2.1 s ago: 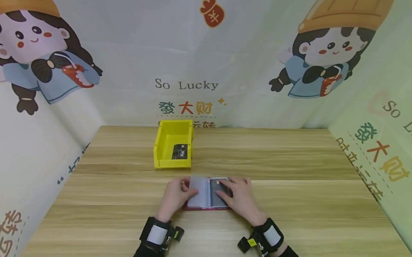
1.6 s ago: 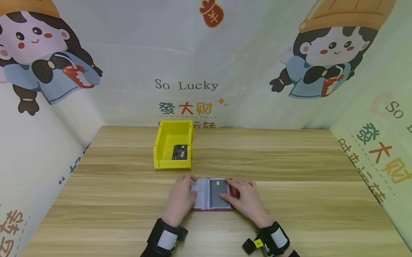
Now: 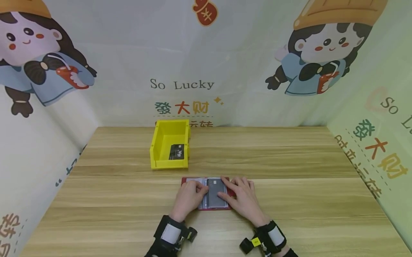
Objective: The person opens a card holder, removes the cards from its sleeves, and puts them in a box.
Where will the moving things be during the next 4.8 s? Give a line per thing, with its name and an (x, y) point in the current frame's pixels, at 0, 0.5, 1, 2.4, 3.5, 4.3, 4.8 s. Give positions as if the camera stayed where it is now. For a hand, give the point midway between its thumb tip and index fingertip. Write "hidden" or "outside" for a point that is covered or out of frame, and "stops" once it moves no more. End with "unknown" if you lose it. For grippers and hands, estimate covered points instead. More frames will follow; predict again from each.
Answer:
black chip card: (217, 193) (213, 193) (211, 193) (196, 186) (172, 158) (176, 148) (177, 149)
left hand: (203, 186) (201, 186) (201, 187) (188, 180) (164, 153) (167, 145) (170, 146)

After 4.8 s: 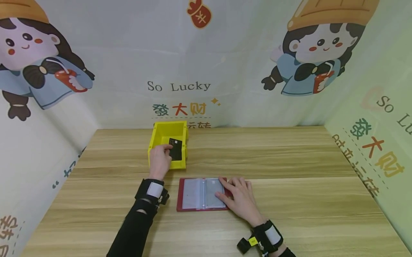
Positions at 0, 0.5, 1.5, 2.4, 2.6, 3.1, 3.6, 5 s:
left hand: (168, 147) (172, 150) (173, 152) (196, 193) (197, 194) (198, 193) (198, 191) (188, 185)
right hand: (212, 182) (213, 183) (212, 182) (209, 181) (210, 181) (211, 185) (211, 187) (199, 194)

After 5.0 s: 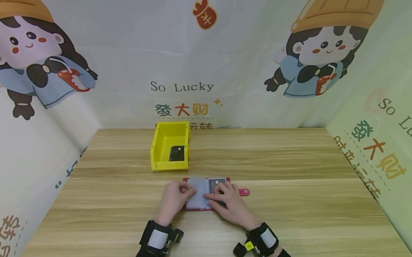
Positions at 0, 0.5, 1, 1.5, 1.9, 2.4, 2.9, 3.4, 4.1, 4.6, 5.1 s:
black chip card: (218, 193) (218, 193) (218, 193) (216, 194) (215, 193) (214, 194) (214, 193) (213, 193) (210, 193) (206, 193) (204, 193)
left hand: (191, 185) (186, 182) (197, 188) (201, 185) (202, 185) (203, 185) (202, 182) (201, 183) (200, 183) (198, 183) (195, 184)
right hand: (202, 194) (210, 185) (218, 182) (215, 184) stops

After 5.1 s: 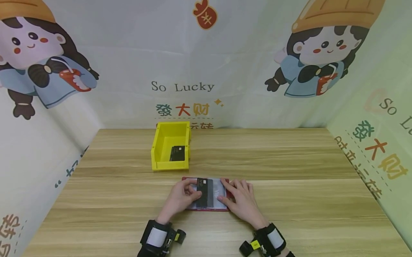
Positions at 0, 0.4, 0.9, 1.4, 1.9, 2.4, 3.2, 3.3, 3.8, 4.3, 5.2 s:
black chip card: (205, 193) (201, 193) (196, 190) (190, 174) (179, 156) (173, 146) (176, 147) (177, 149) (178, 151) stops
left hand: (195, 184) (193, 183) (188, 180) (182, 167) (171, 153) (166, 144) (168, 145) (169, 146) (174, 151) (177, 157) (198, 187)

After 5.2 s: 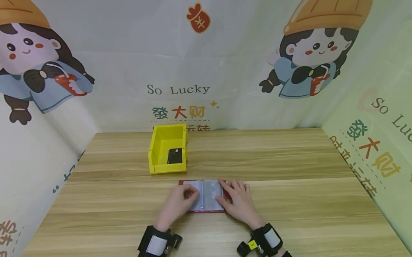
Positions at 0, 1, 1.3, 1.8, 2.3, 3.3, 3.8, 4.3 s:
left hand: (195, 188) (198, 190) (198, 190) (198, 189) (197, 189) (186, 185) (195, 188) (200, 186)

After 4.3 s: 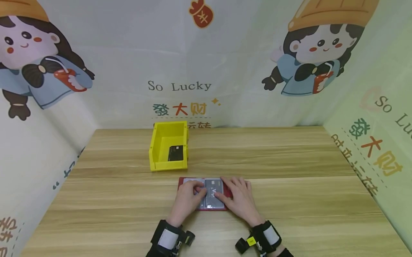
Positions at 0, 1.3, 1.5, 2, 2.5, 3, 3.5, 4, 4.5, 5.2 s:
black VIP card: (214, 193) (214, 193) (213, 193) (213, 193) (214, 193) (210, 193) (210, 193) (206, 193) (203, 193) (197, 189)
left hand: (201, 184) (201, 183) (201, 183) (201, 183) (201, 183) (198, 183) (199, 184) (196, 184) (192, 181) (186, 177)

